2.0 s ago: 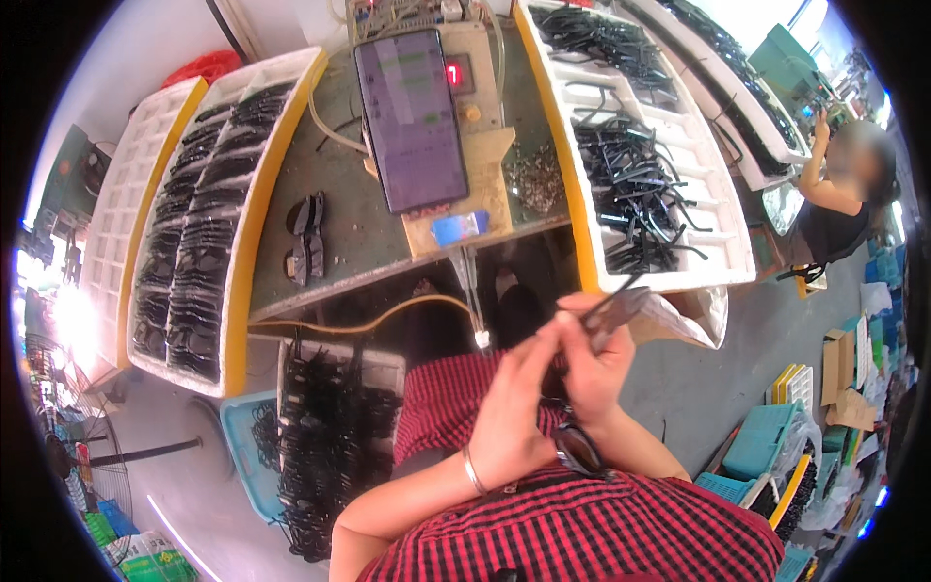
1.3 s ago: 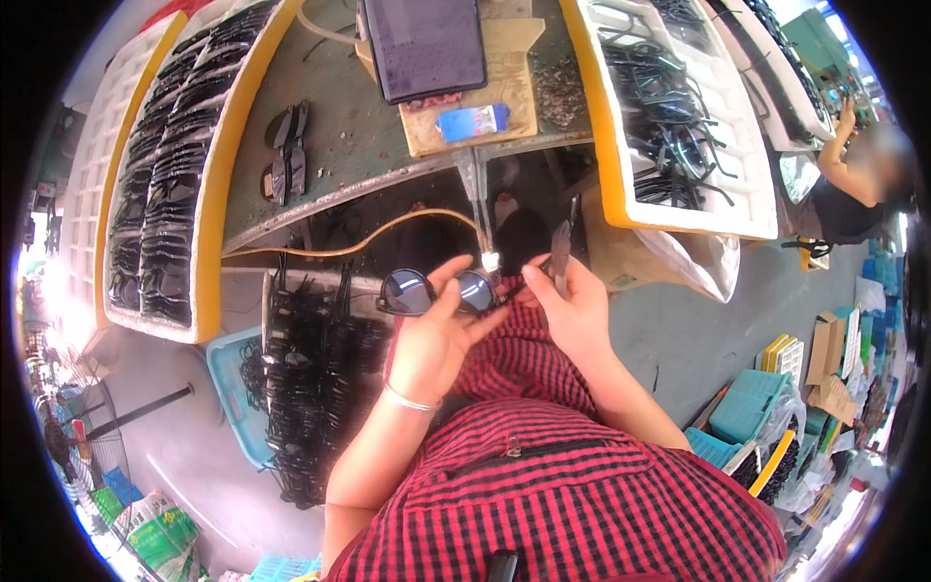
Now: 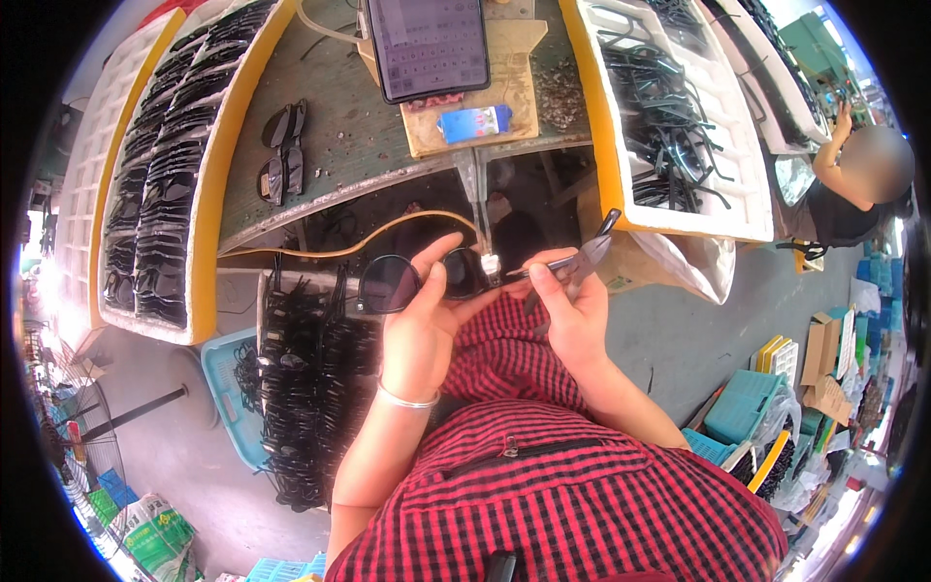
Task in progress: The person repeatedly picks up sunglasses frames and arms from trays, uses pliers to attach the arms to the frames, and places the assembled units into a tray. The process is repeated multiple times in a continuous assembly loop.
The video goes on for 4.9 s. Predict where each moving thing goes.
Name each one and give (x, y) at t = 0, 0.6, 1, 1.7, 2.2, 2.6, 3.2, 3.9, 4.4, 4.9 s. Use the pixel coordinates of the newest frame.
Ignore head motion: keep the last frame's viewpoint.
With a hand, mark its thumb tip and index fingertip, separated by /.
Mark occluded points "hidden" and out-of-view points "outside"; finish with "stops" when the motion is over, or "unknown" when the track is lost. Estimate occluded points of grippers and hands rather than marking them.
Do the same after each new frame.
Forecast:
metal cutting pliers: (583, 265) (583, 264) (585, 265) (582, 270) (684, 175) (637, 267) (536, 329) (531, 331) (623, 154) (637, 134)
round black sunglasses frame: (423, 279) (422, 278) (422, 279) (424, 283) (359, 350) (331, 343) (344, 315) (351, 319) (356, 316) (260, 176)
black sunglasses temple arm: (572, 259) (572, 258) (573, 260) (566, 269) (643, 162) hidden hidden hidden hidden hidden
left hand: (437, 264)/(457, 237) (436, 264)/(458, 237) (436, 263)/(457, 237) (435, 271)/(458, 249) (347, 334)/(389, 307) (317, 319)/(376, 294) (335, 282)/(396, 261) (352, 284)/(403, 268) (365, 277)/(408, 275) (272, 191)/(241, 189)
right hand: (538, 268)/(532, 263) (537, 269)/(533, 263) (539, 271)/(533, 262) (538, 279)/(531, 273) (665, 156)/(643, 158) (604, 265)/(594, 216) (571, 331)/(545, 283) (570, 328)/(545, 291) (633, 196)/(625, 158) (635, 157)/(636, 113)

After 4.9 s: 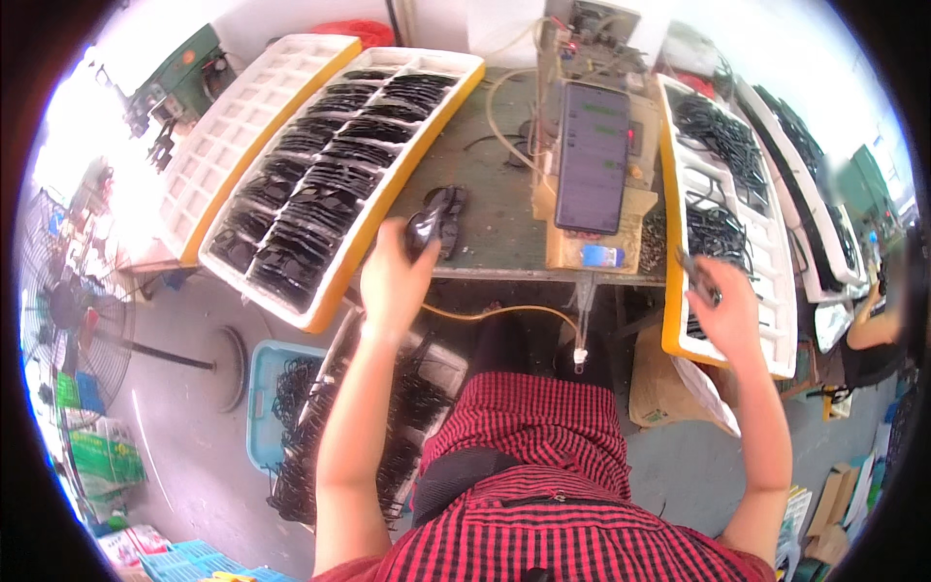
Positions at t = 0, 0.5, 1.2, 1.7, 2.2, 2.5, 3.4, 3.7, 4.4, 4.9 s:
metal cutting pliers: (698, 279) (690, 372) (615, 426) (620, 430) (621, 396) (642, 405) (655, 363) stops
round black sunglasses frame: (425, 228) (437, 208) (425, 216) stops
round black sunglasses frame: hidden hidden (371, 412) (382, 409) (499, 477) (541, 393) (533, 361) stops
black sunglasses temple arm: hidden hidden hidden (409, 363) (593, 398) (630, 400) (638, 361) stops
left hand: (435, 245)/(408, 231) (436, 211)/(429, 205) (380, 415)/(373, 415) (383, 418)/(383, 426) (536, 385)/(530, 438) (550, 417)/(563, 394) (562, 352)/(572, 347) stops
right hand: (694, 296)/(701, 264) (669, 387)/(683, 356) (628, 421)/(608, 419) (625, 432)/(609, 424) (576, 422)/(579, 378) (615, 399)/(612, 400) (622, 363)/(617, 356) (624, 367)/(618, 359) unknown

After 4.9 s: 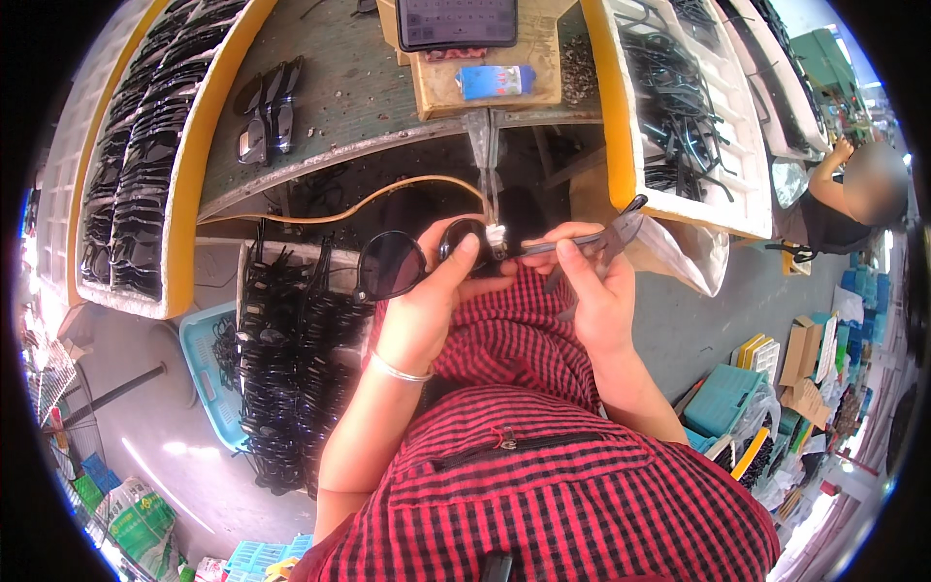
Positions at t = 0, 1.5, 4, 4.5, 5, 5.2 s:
metal cutting pliers: (615, 239) (679, 187) (642, 261) (606, 279) stops
round black sunglasses frame: (428, 258) (415, 328) (265, 102) (263, 84) (152, 54) (126, 26)
black sunglasses temple arm: (586, 239) (628, 200) hidden hidden hidden hidden
stack of black sunglasses frames: (276, 108) (276, 108) (280, 93) (266, 81) (153, 52) (128, 24)
left hand: (470, 236)/(484, 221) (455, 330)/(519, 288) (301, 109)/(239, 122) (267, 99)/(240, 94) (163, 90)/(165, 60) (132, 56)/(139, 35)
right hand: (566, 245)/(553, 233) (660, 175)/(637, 175) (614, 279)/(619, 246) (581, 298)/(582, 275) (585, 299)/(589, 279) (579, 292)/(583, 273)

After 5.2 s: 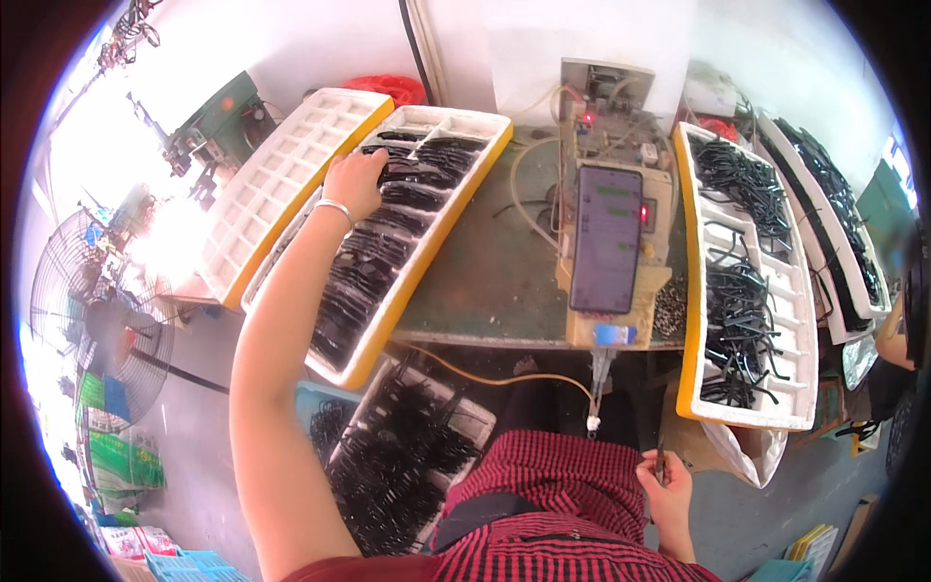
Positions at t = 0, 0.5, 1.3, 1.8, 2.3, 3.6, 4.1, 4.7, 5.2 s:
metal cutting pliers: (660, 463) (687, 478) (682, 496) (680, 503) (675, 491) (622, 504) (637, 495) (689, 461) (606, 470)
round black sunglasses frame: (367, 151) (391, 112) (394, 118) (406, 130) hidden hidden hidden hidden hidden
round black sunglasses frame: hidden hidden hidden hidden hidden (379, 417) (383, 438) (587, 513) (530, 457)
black sunglasses temple arm: hidden hidden hidden hidden hidden hidden hidden (702, 447) (606, 459)
stack of black sunglasses frames: (370, 153) (393, 115) (397, 121) (407, 133) hidden hidden hidden hidden hidden
left hand: (369, 183)/(377, 169) (394, 128)/(401, 121) (390, 122)/(401, 117) (385, 146)/(396, 138) (208, 421)/(195, 412) (372, 414)/(384, 429) (366, 434)/(378, 438) (603, 495)/(601, 534) (547, 445)/(567, 435)
right hand: (640, 471)/(647, 458) (662, 475)/(682, 458) (667, 495)/(683, 485) (666, 504)/(682, 494) (676, 479)/(676, 473) (632, 485)/(627, 482) (617, 510)/(615, 484) (642, 455)/(642, 444) (592, 468)/(590, 458)

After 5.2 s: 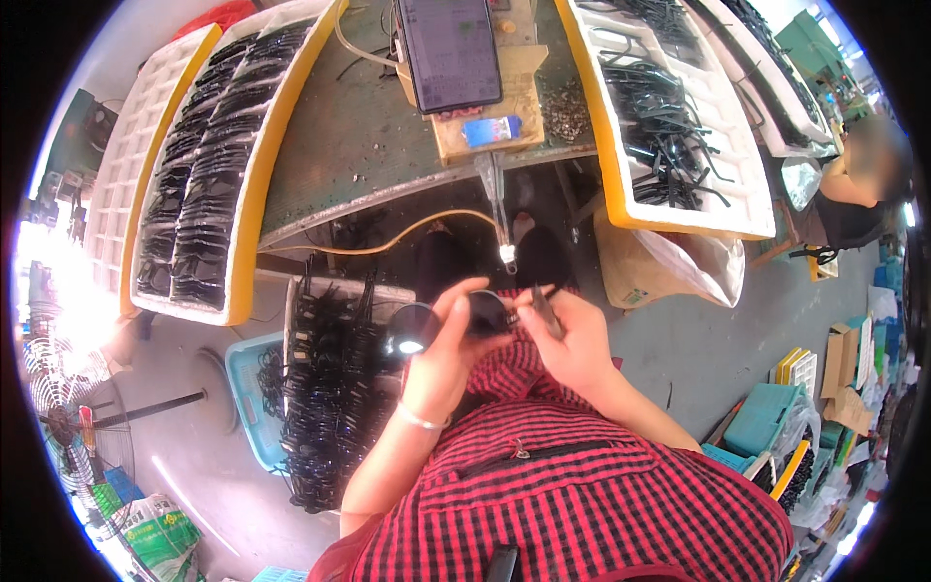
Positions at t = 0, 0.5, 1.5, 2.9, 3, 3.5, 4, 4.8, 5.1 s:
metal cutting pliers: (545, 311) (562, 247) (568, 256) (575, 254) (575, 255) (576, 257) (586, 315) (628, 319) (645, 357)
round black sunglasses frame: (448, 322) (461, 278) (455, 273) (451, 271) (452, 271) (451, 274) (420, 363) (430, 334) (438, 335)
black sunglasses temple arm: (541, 298) (573, 229) (579, 244) (584, 247) (584, 247) (584, 251) (576, 309) (610, 306) (633, 329)
left hand: (461, 300)/(483, 282) (475, 258)/(489, 243) (470, 254)/(484, 240) (468, 253)/(485, 238) (468, 253)/(485, 238) (467, 256)/(485, 240) (437, 339)/(455, 306) (423, 310)/(468, 281) (416, 317)/(468, 280)
right hand: (527, 313)/(521, 302) (534, 260)/(530, 261) (537, 265)/(527, 261) (540, 263)/(528, 259) (541, 264)/(529, 259) (542, 265)/(528, 263) (542, 328)/(516, 322) (565, 329)/(542, 313) (568, 357)/(549, 330)

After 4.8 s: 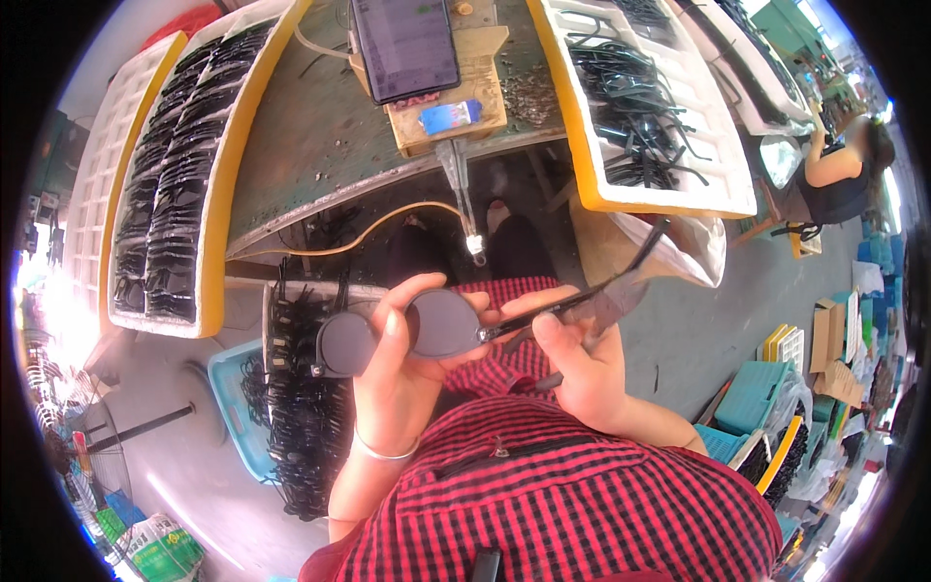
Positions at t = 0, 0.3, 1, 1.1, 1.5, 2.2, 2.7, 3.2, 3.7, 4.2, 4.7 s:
metal cutting pliers: (607, 307) (626, 347) (603, 373) (627, 300) (648, 134) (526, 292) (532, 294) (539, 303) (528, 291) (540, 311) (555, 79)
round black sunglasses frame: (397, 333) (404, 334) (424, 322) (429, 312) (404, 264) (346, 302) (362, 303) (359, 299) (371, 289) (379, 303) (356, 267)
black sunglasses temple arm: (586, 294) (612, 318) (610, 343) (624, 271) (636, 117) hidden hidden hidden hidden hidden hidden
left hand: (387, 308)/(435, 275) (380, 317)/(434, 274) (406, 300)/(449, 263) (418, 290)/(459, 248) (359, 258)/(393, 214) (367, 265)/(399, 221) (394, 271)/(423, 231) (390, 277)/(417, 245) (408, 264)/(430, 237) (423, 289)/(449, 256) (375, 242)/(385, 226)
right hand: (540, 321)/(514, 305) (543, 351)/(521, 323) (541, 346)/(540, 320) (578, 288)/(559, 270) (640, 113)/(622, 115) (554, 298)/(538, 240) (558, 307)/(546, 265) (542, 342)/(523, 294) (561, 300)/(537, 257) (558, 333)/(545, 307) (590, 95)/(586, 81)

